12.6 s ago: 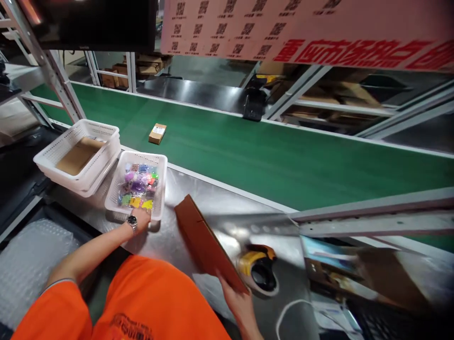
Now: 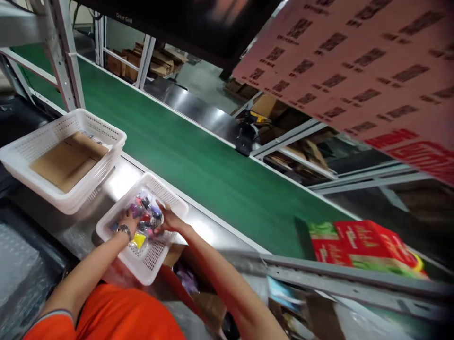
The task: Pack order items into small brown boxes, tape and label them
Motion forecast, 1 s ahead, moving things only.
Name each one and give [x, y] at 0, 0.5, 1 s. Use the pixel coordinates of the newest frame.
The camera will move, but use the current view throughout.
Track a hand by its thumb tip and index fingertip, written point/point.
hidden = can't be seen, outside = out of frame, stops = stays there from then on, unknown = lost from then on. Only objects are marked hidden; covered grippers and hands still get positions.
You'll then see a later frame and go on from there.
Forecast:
right hand: [153, 235]/[153, 201] [141, 237]/[138, 211] [144, 226]/[144, 205]

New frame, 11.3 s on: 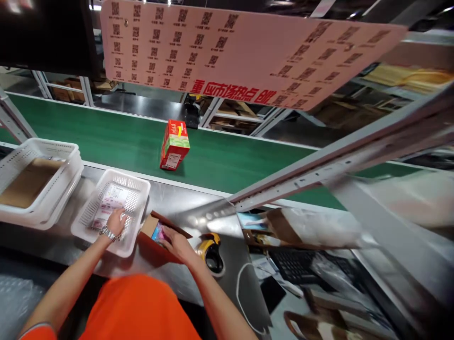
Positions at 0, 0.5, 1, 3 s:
flat pink and white packets: [109, 208] [109, 207] [101, 198] hidden
left hand: [124, 216]/[125, 213] [117, 222]/[109, 209] [99, 204]/[103, 200] [148, 227]/[151, 224]
right hand: [161, 241]/[158, 228] [175, 248]/[168, 235] [171, 242]/[168, 241] [169, 231]/[165, 229]

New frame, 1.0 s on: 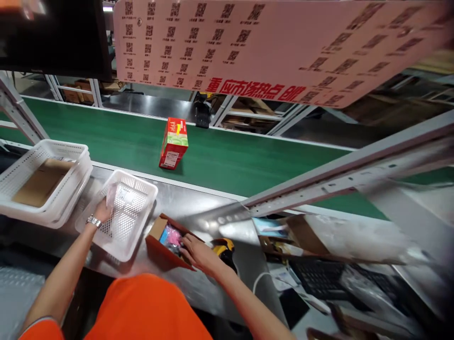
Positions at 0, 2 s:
left hand: [108, 205]/[112, 201] [157, 231]/[161, 227]
right hand: [181, 247]/[179, 246] [179, 235]/[176, 233]

